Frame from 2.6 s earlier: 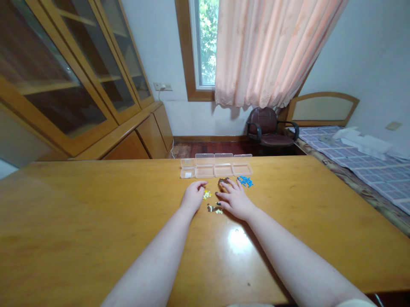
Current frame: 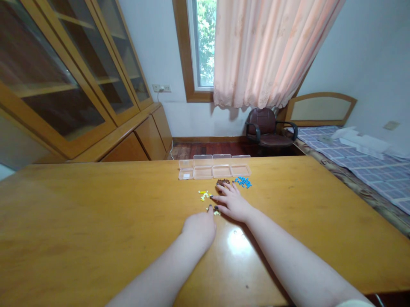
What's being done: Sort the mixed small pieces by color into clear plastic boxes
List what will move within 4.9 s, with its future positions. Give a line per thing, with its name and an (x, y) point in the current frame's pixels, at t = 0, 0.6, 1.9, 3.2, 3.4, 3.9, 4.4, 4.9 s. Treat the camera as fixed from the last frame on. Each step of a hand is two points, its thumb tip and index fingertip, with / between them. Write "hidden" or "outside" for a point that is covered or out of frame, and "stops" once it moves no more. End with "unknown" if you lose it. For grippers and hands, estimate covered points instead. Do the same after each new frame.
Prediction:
left hand: (210, 221)/(210, 209) (211, 221)/(212, 207) (212, 210)/(212, 205) (210, 207)/(215, 194) (210, 207)/(215, 196) (213, 216)/(216, 213) (213, 211)/(217, 198) (211, 205)/(213, 193)
right hand: (217, 207)/(212, 199) (219, 203)/(215, 198) (219, 206)/(215, 195) (220, 205)/(216, 198) (221, 204)/(217, 200) (225, 193)/(222, 190) (225, 193)/(221, 191) (222, 198)/(220, 189)

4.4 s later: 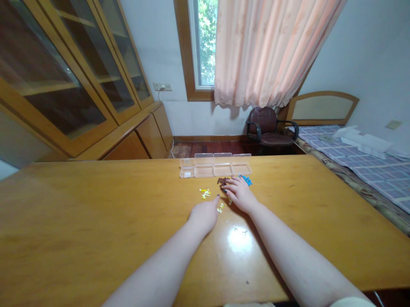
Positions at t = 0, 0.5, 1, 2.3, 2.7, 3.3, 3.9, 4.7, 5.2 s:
bright yellow small pieces: (205, 192) (205, 192) (205, 192) (205, 192) (205, 192) (205, 192) (202, 188) (197, 190) (187, 180)
left hand: (213, 209)/(218, 196) (212, 203)/(214, 191) (207, 192)/(211, 185) (205, 186)/(207, 179) unknown
right hand: (226, 191)/(222, 190) (223, 196)/(221, 188) (221, 195)/(222, 194) (201, 205)/(207, 186) (198, 205)/(192, 196) (216, 192)/(211, 191) (211, 197)/(206, 193) (208, 198)/(207, 192) (209, 194)/(210, 184)

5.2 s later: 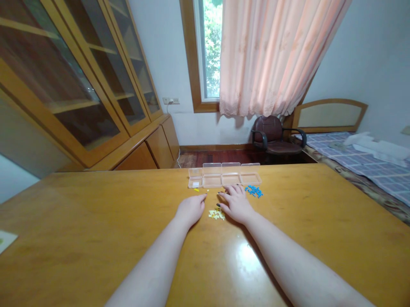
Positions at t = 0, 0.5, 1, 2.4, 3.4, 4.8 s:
left hand: (203, 201)/(207, 195) (209, 213)/(220, 208) (201, 204)/(205, 197) (198, 202)/(201, 195) (207, 204)/(210, 194) (209, 213)/(218, 210)
right hand: (219, 204)/(219, 194) (226, 197)/(220, 193) (223, 198)/(220, 197) (219, 203)/(216, 198) (218, 204)/(217, 196) (222, 200)/(225, 208)

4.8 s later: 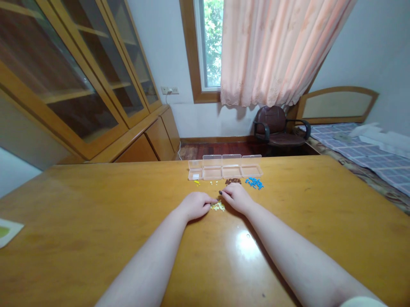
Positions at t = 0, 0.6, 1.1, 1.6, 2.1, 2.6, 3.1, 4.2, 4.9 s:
pale yellow small pieces: (218, 206) (218, 206) (218, 206) (218, 206) (218, 206) (218, 206) (216, 198) stops
left hand: (209, 204)/(218, 202) (195, 193)/(199, 185) (210, 207)/(220, 202) (202, 198)/(208, 189) (205, 205)/(209, 197) (240, 244)/(237, 219) (228, 212)/(222, 194) (204, 200)/(212, 192) (202, 197)/(209, 190)
right hand: (221, 192)/(225, 200) (221, 192)/(224, 200) (224, 187)/(223, 194) (224, 187)/(225, 195) (222, 193)/(223, 202) (224, 189)/(222, 196) (227, 185)/(222, 182) (219, 198)/(216, 188) (217, 200)/(215, 189)

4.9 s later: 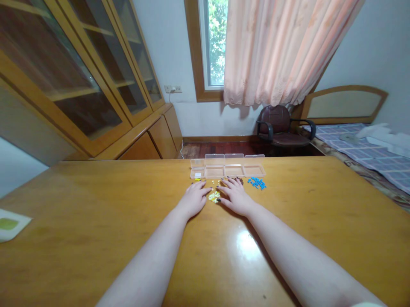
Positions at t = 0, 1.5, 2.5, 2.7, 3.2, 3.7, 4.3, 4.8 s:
left hand: (204, 196)/(211, 189) (204, 193)/(208, 186) (212, 197)/(214, 188) (211, 196)/(213, 187) (211, 196)/(214, 191) (215, 200)/(213, 189) (215, 197)/(214, 186) (209, 194)/(216, 190)

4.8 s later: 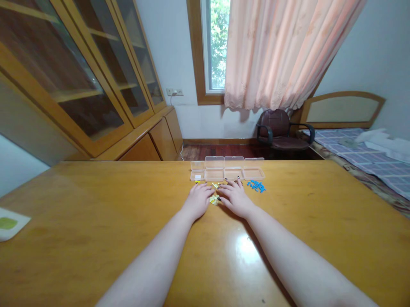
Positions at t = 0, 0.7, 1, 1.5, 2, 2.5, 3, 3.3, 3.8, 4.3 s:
pale yellow small pieces: (215, 200) (213, 202) (214, 197) (215, 191) (214, 189) stops
left hand: (209, 196)/(216, 192) (206, 199)/(210, 201) (206, 201)/(211, 203) (203, 197)/(210, 196) (206, 209)/(208, 211) (202, 209)/(208, 198) (198, 203)/(201, 189) (207, 207)/(206, 190) (226, 208)/(221, 190) (224, 215)/(213, 197)
right hand: (219, 199)/(216, 192) (219, 203)/(214, 201) (220, 201)/(215, 199) (219, 204)/(215, 204) (216, 212)/(212, 200) (218, 206)/(214, 203) (212, 226)/(205, 208) (216, 205)/(212, 191) (228, 187)/(222, 183) (224, 194)/(222, 196)

